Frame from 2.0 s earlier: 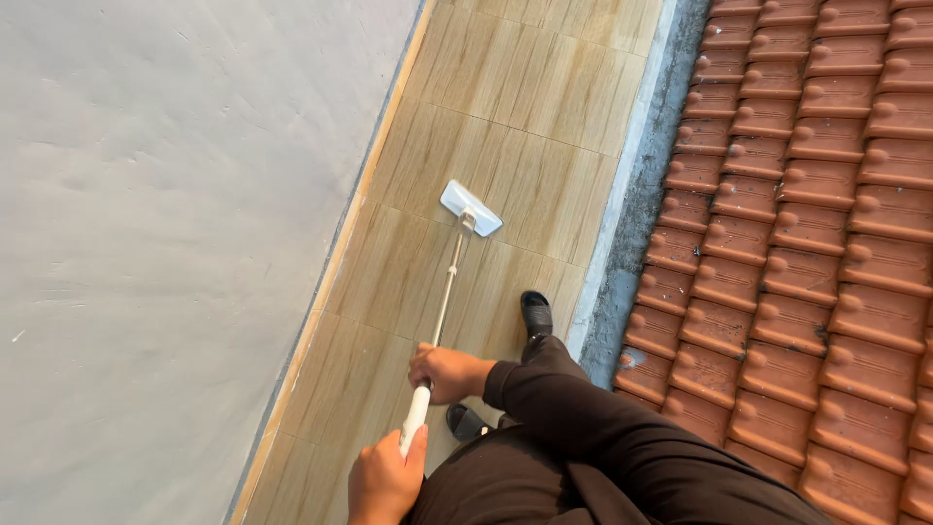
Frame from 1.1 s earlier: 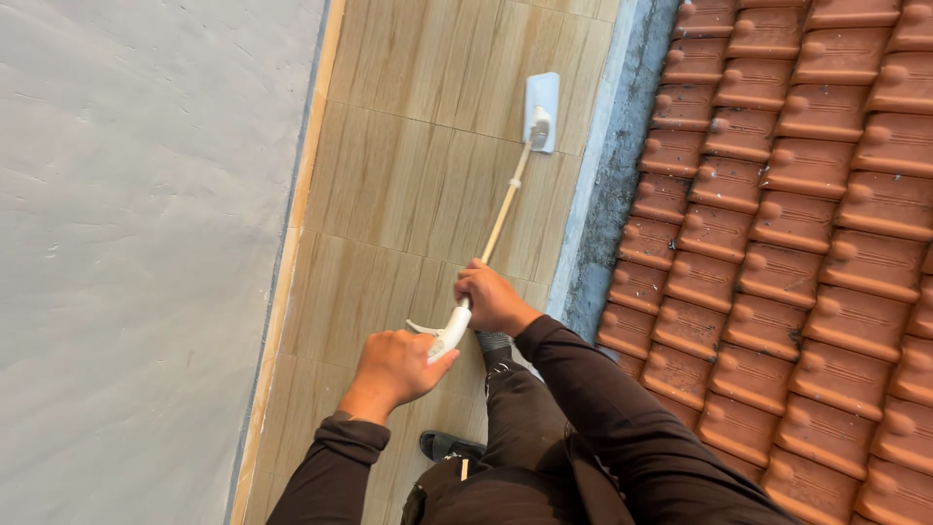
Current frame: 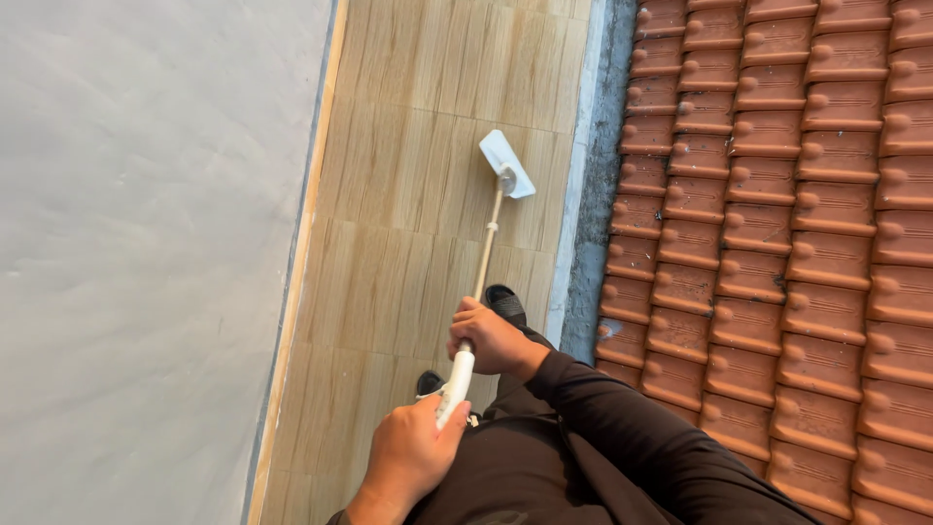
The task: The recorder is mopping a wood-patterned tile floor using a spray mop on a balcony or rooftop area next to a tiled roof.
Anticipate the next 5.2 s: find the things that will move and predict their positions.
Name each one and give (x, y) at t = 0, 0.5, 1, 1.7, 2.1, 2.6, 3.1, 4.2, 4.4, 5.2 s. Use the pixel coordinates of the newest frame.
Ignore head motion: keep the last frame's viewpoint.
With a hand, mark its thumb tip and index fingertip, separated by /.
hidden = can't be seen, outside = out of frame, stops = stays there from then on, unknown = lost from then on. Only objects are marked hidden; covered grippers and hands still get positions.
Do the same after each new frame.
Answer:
white flat spray mop with metal pole: (484, 265) (463, 219) (577, 254) (638, 263) (587, 265) (614, 266) (647, 303) (532, 245) (533, 256) (548, 467)
left hand: (469, 412)/(453, 420) (434, 331)/(420, 342) (532, 332)/(513, 334) (592, 386)/(561, 400) (589, 442)/(547, 441) (627, 415)/(574, 409) (683, 479)/(635, 445) (330, 409)/(476, 453) (344, 433)/(493, 508) outside
right hand: (451, 350)/(473, 347) (432, 306)/(444, 299) (531, 307)/(546, 308) (553, 339)/(580, 339) (530, 354)/(561, 372) (573, 354)/(591, 326) (634, 394)/(613, 385) (510, 376)/(515, 340) (517, 403)/(523, 370) outside

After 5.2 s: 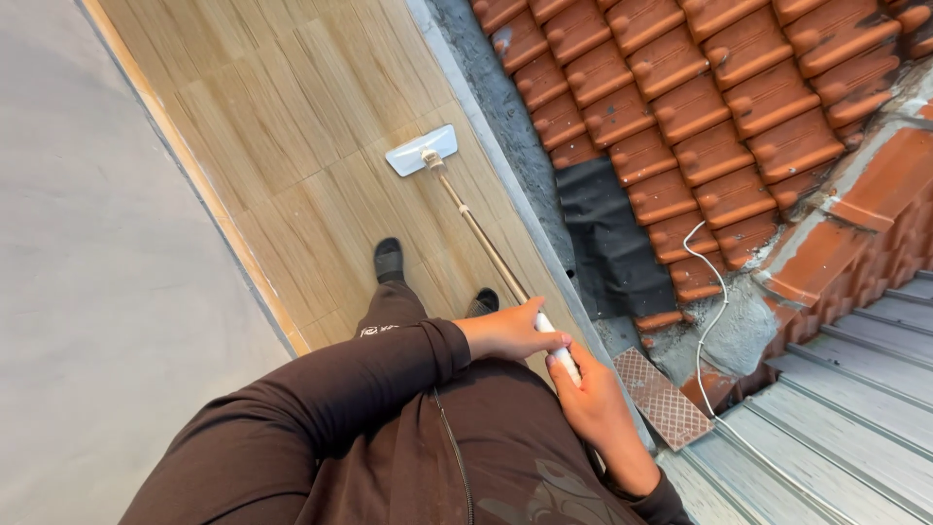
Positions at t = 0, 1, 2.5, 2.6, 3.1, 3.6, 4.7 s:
white flat spray mop with metal pole: (485, 242) (411, 87) (456, 154) (442, 121) (388, 74) (469, 208) (378, 94)
left hand: (567, 339)/(538, 293) (471, 170)/(449, 142) (529, 234)/(511, 221) (516, 186)/(501, 186) (436, 134)/(429, 125) (530, 291)/(531, 260) (437, 146)/(417, 136)
right hand: (551, 361)/(552, 337) (454, 171)/(463, 148) (532, 254)/(535, 237) (516, 211)/(518, 198) (435, 156)/(445, 144) (552, 313)/(558, 293) (425, 164)/(422, 164)

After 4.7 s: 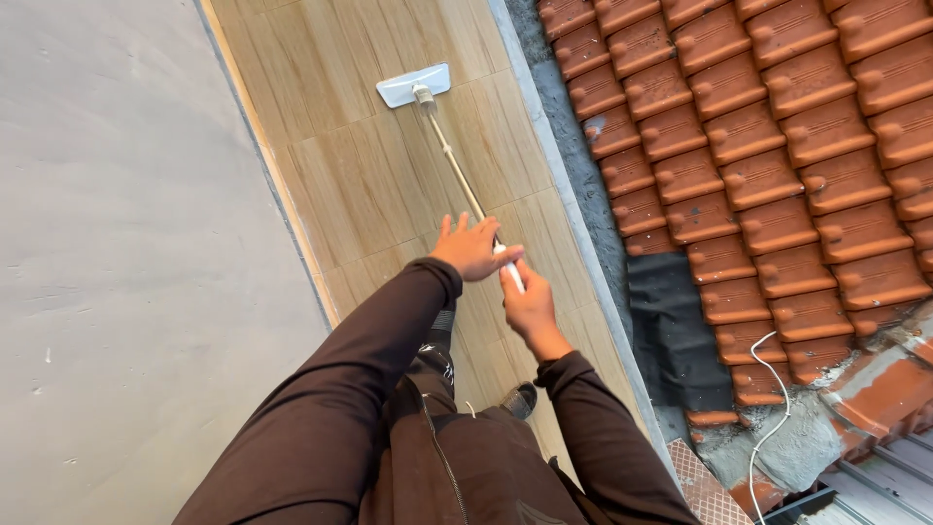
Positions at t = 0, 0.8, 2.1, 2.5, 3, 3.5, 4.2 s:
white flat spray mop with metal pole: (464, 181) (518, 435) (416, 281) (459, 396) (423, 338) (331, 210) (356, 293)
left hand: (520, 253)/(495, 224) outside (484, 365)/(467, 336) outside/(528, 462) (507, 439)/(493, 393) (392, 264)/(386, 238) (434, 349)/(423, 326)
right hand: (503, 271)/(498, 264) outside (474, 391)/(471, 368) outside/(539, 482) (504, 462)/(498, 426) (378, 303)/(377, 279) (428, 389)/(423, 360)

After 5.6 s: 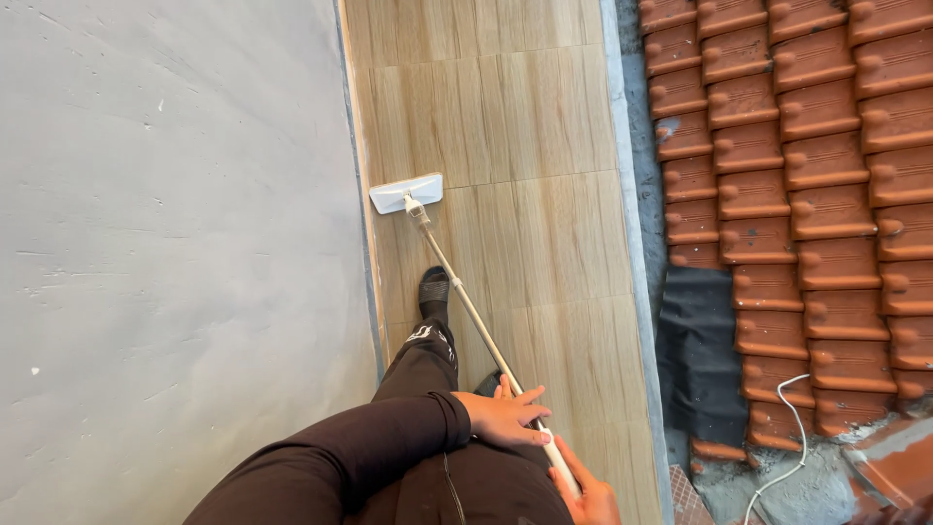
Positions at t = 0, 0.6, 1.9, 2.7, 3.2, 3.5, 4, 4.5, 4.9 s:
white flat spray mop with metal pole: (478, 321) (449, 239) (447, 304) (405, 475) outside outside (374, 493) (406, 387) (407, 498)
left hand: (546, 443)/(546, 417) (500, 334)/(503, 315) (515, 360)/(514, 344) (465, 500)/(473, 483) outside outside outside (470, 500)/(470, 508) outside
right hand: (555, 474)/(562, 439) (496, 353)/(495, 332) (513, 385)/(502, 397) outside outside outside outside (443, 437)/(445, 419) outside

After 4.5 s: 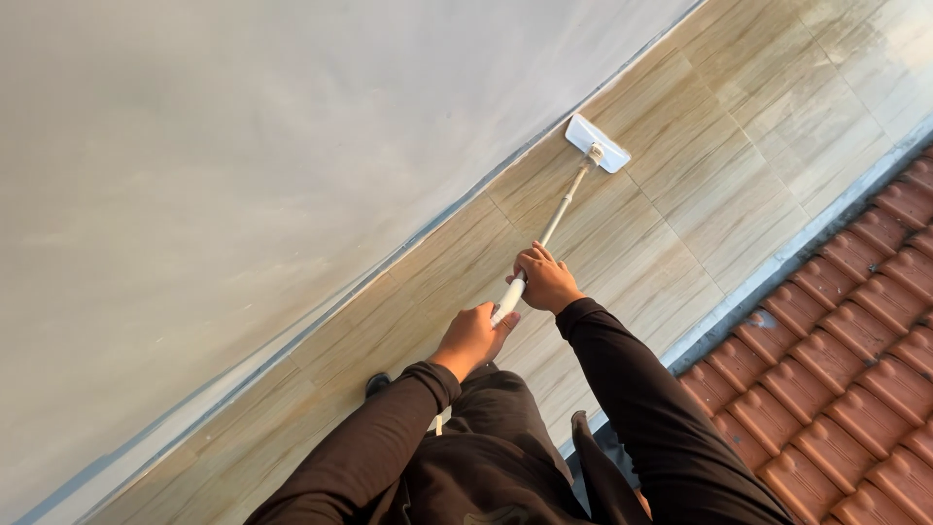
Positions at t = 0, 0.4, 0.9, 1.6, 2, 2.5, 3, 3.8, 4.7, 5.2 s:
white flat spray mop with metal pole: (553, 225) (460, 277) (411, 299) (543, 218) (530, 248) (491, 299) (601, 248) (605, 268) (607, 290) (676, 267)
left hand: (517, 313)/(496, 323) (394, 374)/(377, 383) (335, 401)/(311, 412) (507, 303)/(485, 312) (470, 329)/(445, 346) (408, 386)/(377, 399) (549, 318)/(523, 332) (540, 341)/(516, 361) (541, 353)/(524, 369) (635, 332)/(611, 347)
right hand: (508, 282)/(520, 276) (423, 342)/(419, 327) (358, 384)/(354, 364) (505, 291)/(504, 280) (476, 317)/(475, 308) (429, 374)/(422, 362) (544, 310)/(542, 302) (549, 329)/(540, 322) (541, 358)/(537, 340) (620, 325)/(625, 317)

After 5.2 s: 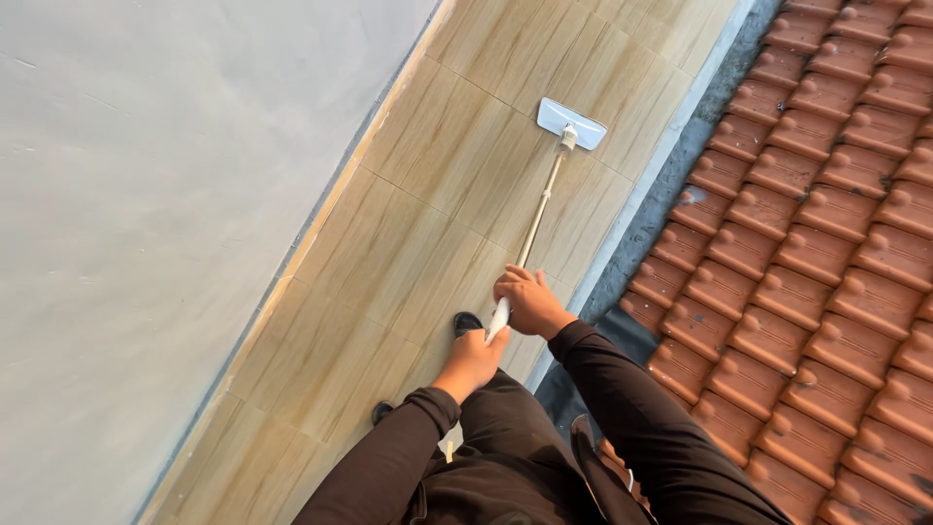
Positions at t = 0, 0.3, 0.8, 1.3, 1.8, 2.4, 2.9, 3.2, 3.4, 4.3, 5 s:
white flat spray mop with metal pole: (534, 227) (497, 286) (401, 432) (441, 388) (572, 247) (471, 416) (461, 423) (524, 336) (561, 283) (452, 413) (452, 442)
left hand: (506, 330)/(494, 351) (451, 400)/(435, 426) outside outside (552, 360)/(539, 374) outside outside (478, 458)/(461, 484) (529, 394)/(518, 409) outside outside
right hand: (499, 318)/(501, 307) (456, 384)/(451, 367) outside (385, 517)/(374, 492) (549, 340)/(541, 331) outside/(405, 519) outside (464, 429)/(475, 418) (509, 368)/(522, 359) outside/(388, 514) outside/(411, 524)

